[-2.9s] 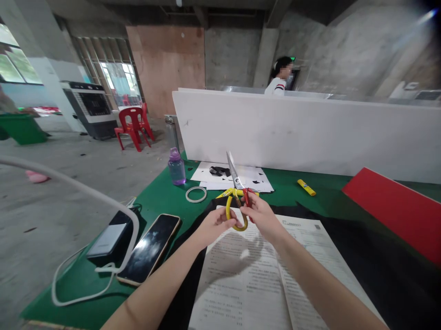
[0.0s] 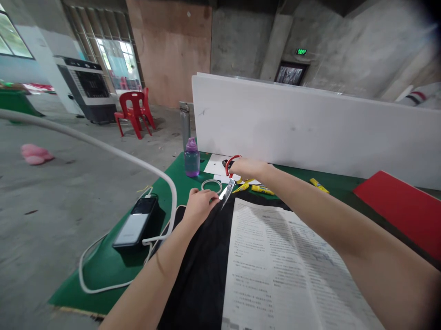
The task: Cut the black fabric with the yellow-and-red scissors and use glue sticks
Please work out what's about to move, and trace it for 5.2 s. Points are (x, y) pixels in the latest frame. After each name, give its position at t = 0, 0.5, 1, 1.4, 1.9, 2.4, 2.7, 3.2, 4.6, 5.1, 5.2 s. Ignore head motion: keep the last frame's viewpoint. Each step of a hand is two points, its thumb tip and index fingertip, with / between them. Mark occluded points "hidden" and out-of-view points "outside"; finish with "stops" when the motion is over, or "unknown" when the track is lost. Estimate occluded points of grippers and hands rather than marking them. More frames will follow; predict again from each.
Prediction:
yellow-and-red scissors: hidden hidden hidden (233, 187) (243, 182) (257, 165) (244, 180) (231, 177) (248, 188) (232, 194) (230, 195)
left hand: (217, 198)/(217, 202) (217, 199)/(217, 202) (218, 199)/(218, 202) (217, 200)/(217, 204) (216, 199)/(216, 202) (218, 200)/(217, 199) (237, 206)/(239, 212) (236, 207)/(231, 213) (213, 207)/(212, 207) (216, 204)/(215, 204) (216, 204)/(215, 204)

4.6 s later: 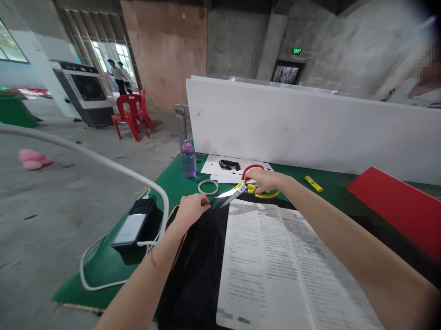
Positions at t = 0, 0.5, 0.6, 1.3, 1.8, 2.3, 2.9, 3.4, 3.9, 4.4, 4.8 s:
yellow-and-red scissors: (243, 187) (227, 193) (225, 194) (224, 197) (225, 198) (230, 197) (248, 184) (246, 177) (230, 182) (244, 178) (249, 183)
left hand: (209, 206)/(208, 206) (212, 203)/(210, 203) (212, 203)/(210, 203) (213, 202)/(211, 203) (211, 203)/(210, 203) (209, 202)/(208, 202) (205, 203)/(205, 198) (226, 206)/(230, 206) (229, 207)/(229, 212) (219, 210)/(215, 214) (206, 219)/(199, 217)
right hand: (258, 192)/(244, 182) (243, 194)/(225, 189) (241, 195)/(224, 191) (236, 195)/(224, 192) (239, 195)/(225, 191) (245, 196)/(231, 190) (261, 189)/(255, 181) (252, 183)/(251, 182) (227, 196)/(231, 189) (238, 188)/(249, 178) (253, 196)/(253, 180)

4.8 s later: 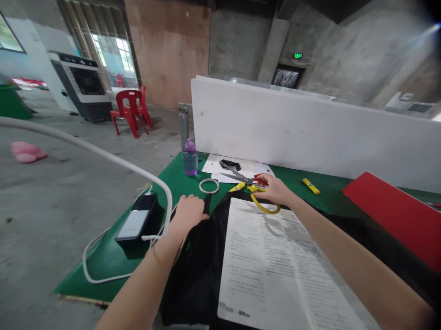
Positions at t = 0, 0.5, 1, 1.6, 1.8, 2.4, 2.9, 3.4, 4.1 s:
yellow-and-red scissors: (250, 182) (251, 193) (235, 201) (226, 209) (227, 210) (233, 213) (238, 215) (239, 214) (255, 192)
left hand: (208, 216)/(201, 214) (205, 212)/(203, 210) (215, 207)/(210, 207) (215, 205)/(209, 205) (215, 205)/(209, 205) (215, 205)/(207, 205) (213, 209)/(206, 208) (203, 212)/(202, 211) (209, 202)/(207, 200)
right hand: (254, 195)/(255, 180) (265, 202)/(254, 187) (253, 207)/(235, 193) (241, 212)/(226, 203) (242, 212)/(230, 206) (248, 213)/(235, 206) (254, 219)/(240, 207) (256, 218)/(240, 206) (264, 204)/(258, 192)

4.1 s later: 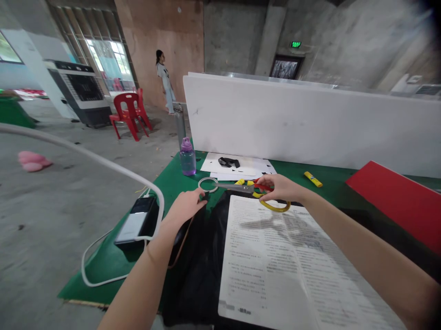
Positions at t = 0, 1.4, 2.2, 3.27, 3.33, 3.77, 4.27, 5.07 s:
yellow-and-red scissors: (252, 189) (240, 189) (246, 185) (260, 194) (261, 198) (235, 208) (228, 213) (217, 221)
left hand: (206, 201)/(204, 199) (234, 214)/(231, 217) (205, 206)/(205, 197) (212, 194)/(211, 195) (211, 194)/(211, 195) (211, 191)/(208, 194) (208, 190)/(202, 193) (208, 190)/(200, 194)
right hand: (261, 201)/(256, 189) (237, 203)/(248, 190) (242, 198)/(252, 189) (274, 208)/(264, 187) (279, 212)/(265, 191) (254, 210)/(239, 195) unknown

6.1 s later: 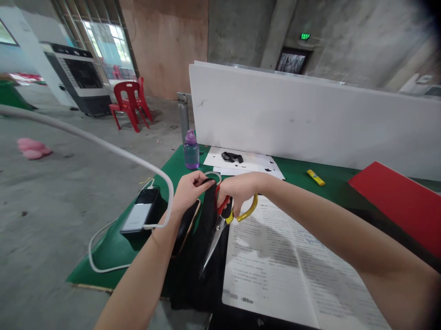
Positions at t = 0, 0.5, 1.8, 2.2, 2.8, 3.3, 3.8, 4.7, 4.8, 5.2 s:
yellow-and-red scissors: (222, 221) (225, 224) (303, 188) (300, 185) (306, 194) (329, 213) (302, 198) (298, 189) stops
black fabric: (200, 259) (200, 260) (200, 255) (201, 253) (201, 254) (207, 259) (207, 267) (265, 293) stops
open printed booklet: (296, 248) (296, 248) (296, 248) (296, 248) (296, 248) (305, 257) (295, 253) (292, 234) (292, 232) (287, 229)
left hand: (214, 180)/(205, 185) (213, 178)/(208, 181) (233, 199)/(235, 205) (238, 206)/(227, 214) (234, 206)/(235, 203) (245, 223)/(243, 205) (261, 209)/(257, 196) (261, 197)/(253, 185) (261, 197)/(254, 184) unknown
right hand: (240, 219)/(223, 216) (243, 226)/(228, 217) (304, 196)/(308, 189) (306, 191)/(309, 184) (306, 202)/(313, 196) (329, 226)/(339, 222) (304, 205)/(312, 202) (298, 195)/(305, 193) stops

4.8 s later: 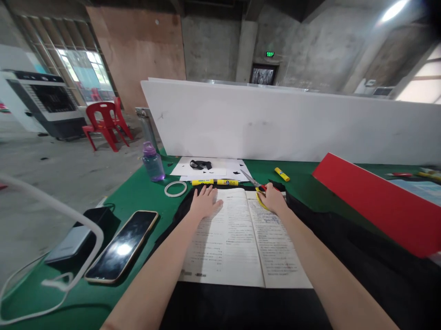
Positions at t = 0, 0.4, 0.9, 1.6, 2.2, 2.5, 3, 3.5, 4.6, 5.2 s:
yellow-and-red scissors: (258, 187) (256, 186) (255, 185) (268, 169) (213, 208) (212, 209) (211, 194) (206, 202) (182, 225) (159, 239)
black fabric: (238, 303) (241, 303) (239, 296) (234, 298) (234, 298) (234, 298) (208, 292) (197, 292) (191, 286) (191, 289)
right hand: (259, 192)/(266, 189) (259, 192)/(265, 189) (258, 190)/(264, 187) (267, 181)/(275, 173) (209, 224)/(223, 209) (210, 225)/(224, 210) (212, 213)/(221, 192) (211, 215)/(212, 193) (200, 229)/(185, 214) (176, 236)/(160, 227)

